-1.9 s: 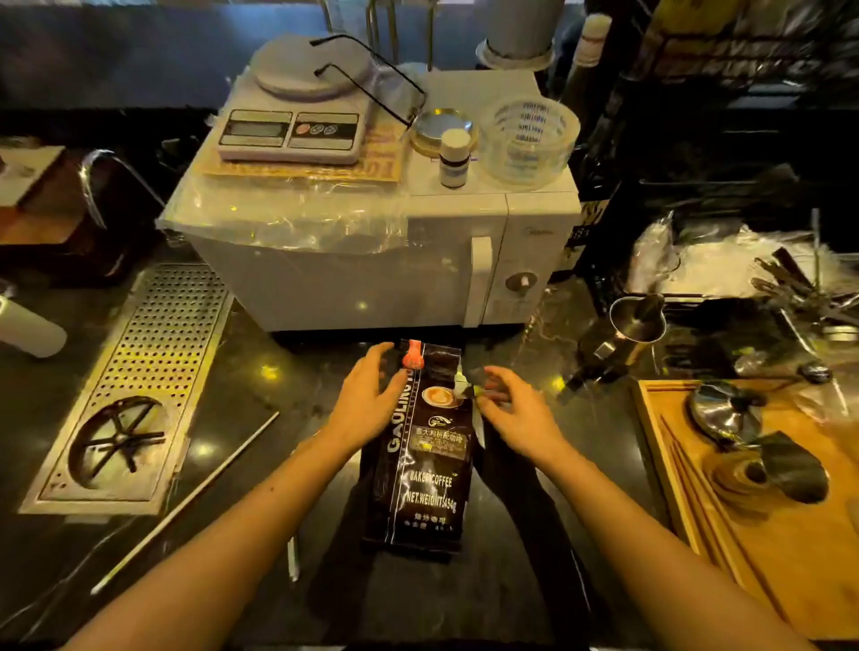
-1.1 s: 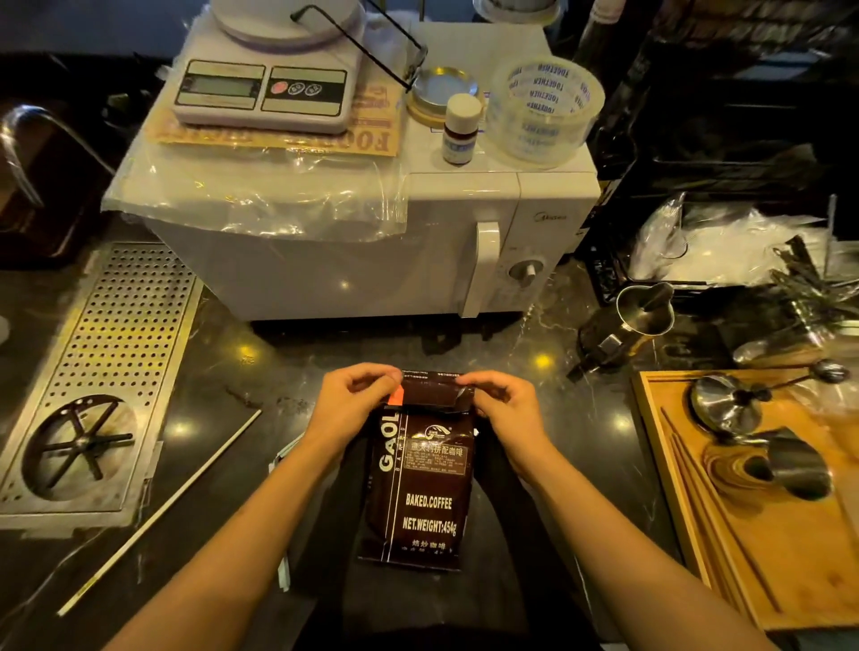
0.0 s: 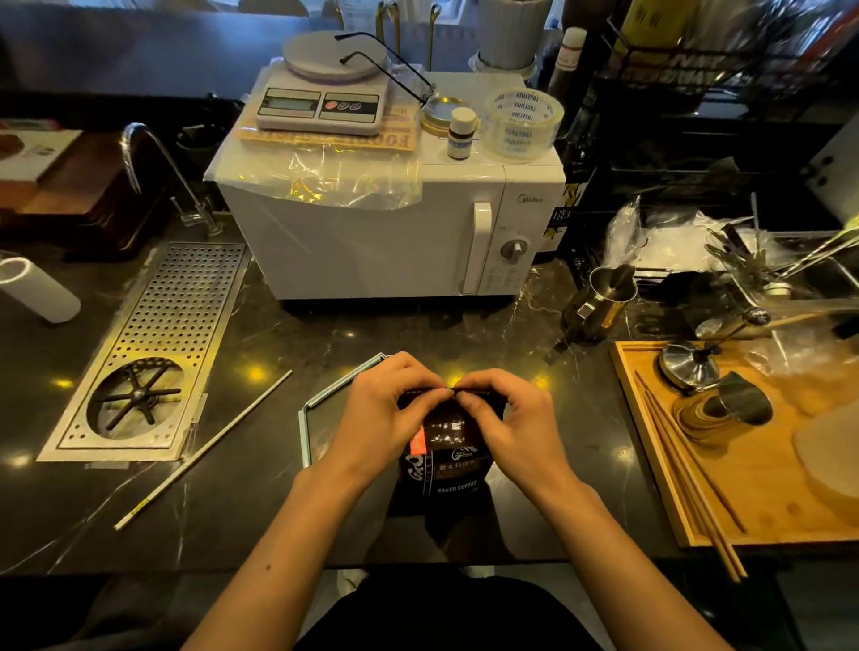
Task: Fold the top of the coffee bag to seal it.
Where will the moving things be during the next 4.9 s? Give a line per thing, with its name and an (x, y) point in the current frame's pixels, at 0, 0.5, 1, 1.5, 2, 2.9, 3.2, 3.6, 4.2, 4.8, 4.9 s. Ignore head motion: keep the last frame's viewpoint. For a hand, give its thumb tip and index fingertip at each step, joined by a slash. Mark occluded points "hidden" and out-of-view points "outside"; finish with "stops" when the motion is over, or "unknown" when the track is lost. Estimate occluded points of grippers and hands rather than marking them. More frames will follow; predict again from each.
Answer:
left hand: (447, 391)/(447, 389) (445, 391)/(446, 391) (433, 395)/(433, 392) (426, 396)/(430, 392) (414, 399)/(427, 393) (444, 390)/(446, 392) (437, 387)/(437, 383) (427, 387)/(428, 380) (426, 396)/(430, 374) (450, 390)/(447, 378) (443, 389)/(441, 381)
right hand: (465, 394)/(457, 389) (459, 386)/(455, 392) (458, 392)/(459, 392) (466, 387)/(468, 391) (481, 391)/(472, 397) (462, 386)/(459, 388) (465, 376)/(464, 382) (478, 380)/(479, 383) (485, 387)/(483, 386) (473, 384)/(470, 384) (471, 384)/(468, 384)

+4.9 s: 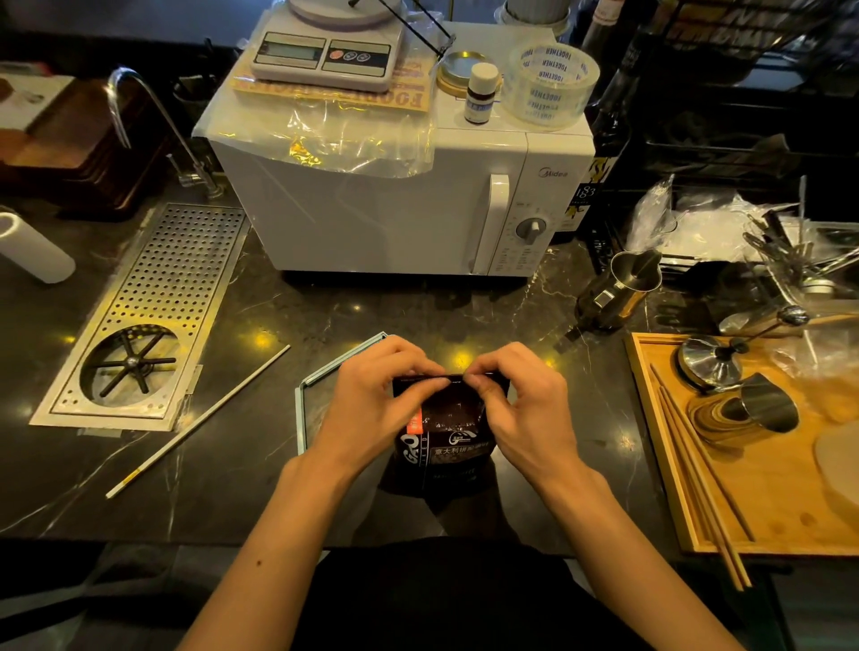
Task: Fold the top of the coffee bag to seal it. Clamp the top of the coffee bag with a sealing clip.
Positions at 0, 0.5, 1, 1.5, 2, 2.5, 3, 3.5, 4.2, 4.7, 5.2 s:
brown coffee bag with orange label: (446, 435) (446, 433) (450, 434) (430, 438) (247, 450) (132, 468) (182, 438) (352, 396) (451, 403) (449, 393) (449, 394)
light blue sealing clip: (306, 383) (306, 383) (306, 383) (306, 383) (306, 383) (231, 397) (261, 383) (452, 345) (472, 373) (452, 344) (448, 340)
left hand: (444, 379)/(442, 371) (427, 378)/(429, 367) (421, 391)/(427, 373) (393, 405)/(393, 385) (200, 438)/(179, 411) (96, 456)/(63, 435) (164, 415)/(133, 389) (333, 367)/(326, 346) (430, 361)/(429, 341) (418, 351)/(388, 304) (428, 361)/(411, 316)
right hand: (475, 375)/(472, 376) (487, 375)/(484, 365) (484, 382)/(485, 367) (456, 389)/(455, 376) (333, 377)/(338, 358) (285, 410)/(313, 378) (334, 388)/(326, 366) (507, 343)/(508, 317) (496, 365)/(497, 336) (485, 349)/(482, 326) (481, 348)/(481, 324)

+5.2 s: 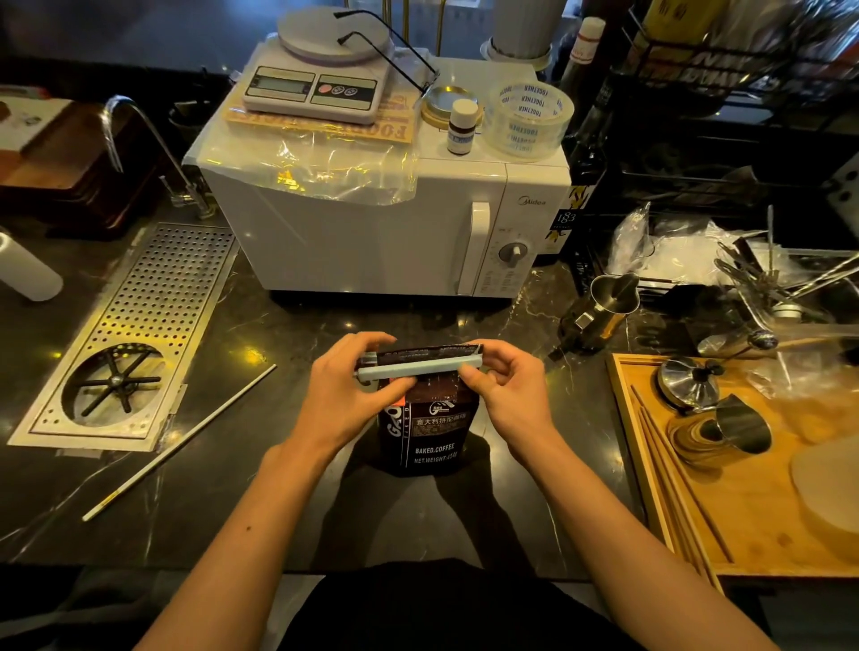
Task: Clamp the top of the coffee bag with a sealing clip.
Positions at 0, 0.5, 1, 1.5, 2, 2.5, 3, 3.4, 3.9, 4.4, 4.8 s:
left hand: (409, 382)/(394, 338) (383, 372)/(375, 346) (381, 369)/(375, 355) (423, 378)/(417, 356) (428, 368)/(416, 353) (406, 374)/(398, 348) (386, 368)/(381, 351) (416, 367)/(413, 346) (396, 371)/(384, 351) (418, 355)/(417, 345) (414, 358)/(411, 352)
right hand: (462, 369)/(462, 346) (462, 369)/(463, 345) (463, 370)/(464, 346) (437, 382)/(433, 357) (420, 362)/(408, 335) (447, 373)/(448, 349) (461, 369)/(463, 353) (431, 368)/(427, 344) (464, 367)/(460, 345) (440, 352)/(436, 347) (443, 348)/(441, 351)

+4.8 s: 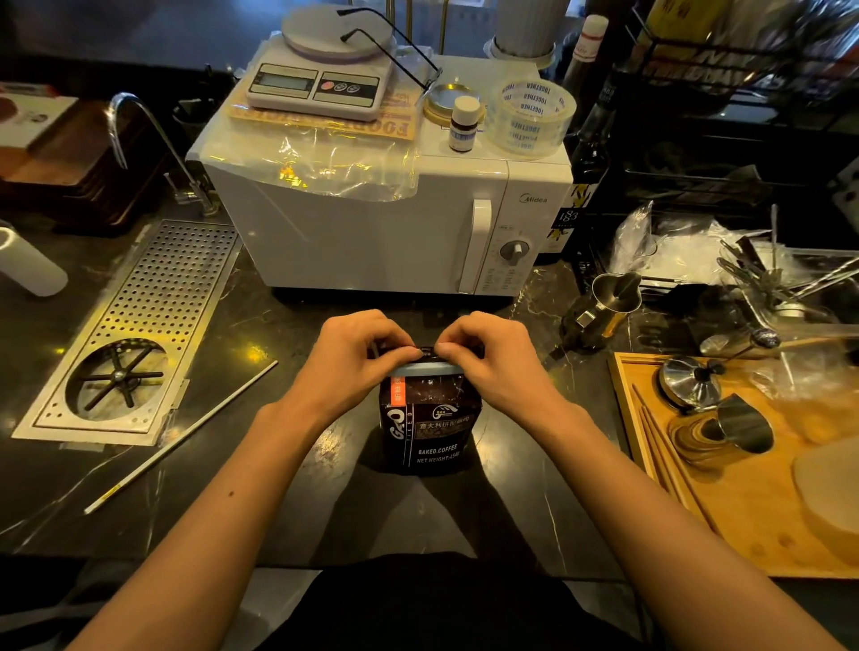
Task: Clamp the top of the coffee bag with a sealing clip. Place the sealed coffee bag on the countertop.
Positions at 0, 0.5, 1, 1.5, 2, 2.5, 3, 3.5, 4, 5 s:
brown coffee bag with orange label: (428, 413) (431, 413) (427, 415) (431, 412) (430, 402) (428, 393) (407, 417) (552, 537) hidden hidden
light blue sealing clip: (425, 369) (426, 370) (424, 370) (425, 370) (420, 353) (422, 346) (411, 363) (568, 469) hidden hidden
left hand: (415, 354)/(411, 348) (395, 354)/(394, 353) (422, 352)/(421, 351) (403, 352)/(407, 347) (413, 395)/(376, 339) (425, 447)/(385, 375) (386, 471)/(367, 387) (521, 627)/(509, 484) outside unknown
right hand: (443, 344)/(442, 347) (466, 348)/(466, 354) (436, 350)/(437, 349) (459, 345)/(450, 350) (456, 394)/(462, 359) (432, 440)/(469, 374) (403, 466)/(459, 405) (539, 622)/(650, 571) unknown

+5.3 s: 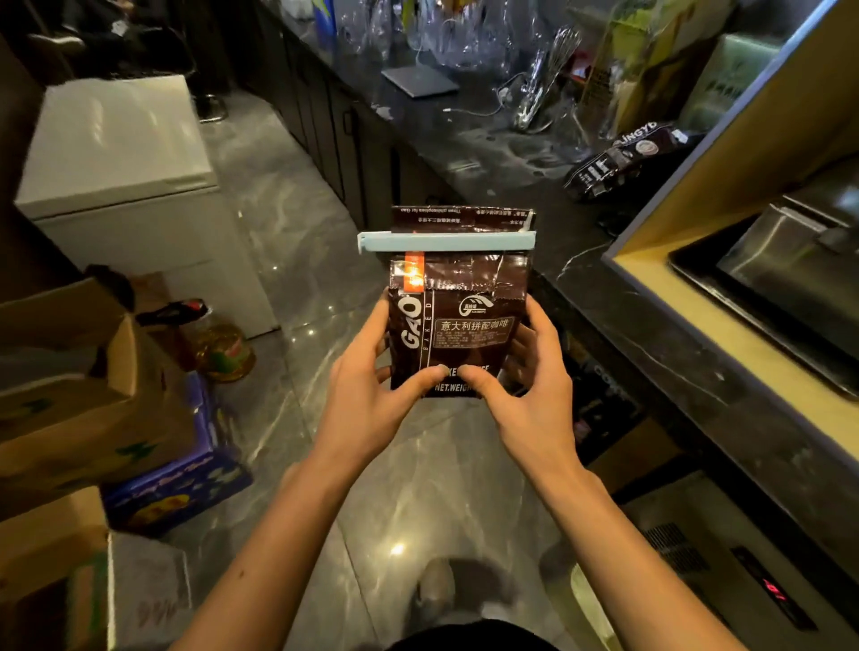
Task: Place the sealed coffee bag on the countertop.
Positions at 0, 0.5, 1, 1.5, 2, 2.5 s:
brown coffee bag with orange label: (458, 303) (482, 163) (536, 145) (590, 148) (598, 164) (606, 156)
light blue sealing clip: (447, 242) (485, 127) (553, 118) (610, 124) (619, 147) (621, 140)
brown coffee bag with white sticker: (628, 160) (628, 160) (628, 160) (628, 160) (659, 145) (666, 129)
left hand: (450, 356)/(412, 275) (463, 193)/(453, 147) (510, 155)/(518, 133) (570, 144)/(573, 149) (576, 163)/(588, 158) (585, 164)/(598, 147)
right hand: (463, 358)/(518, 283) (473, 197)/(521, 163) (515, 161)/(558, 159) (571, 154)/(600, 164) (580, 178)/(607, 181) (587, 159)/(624, 165)

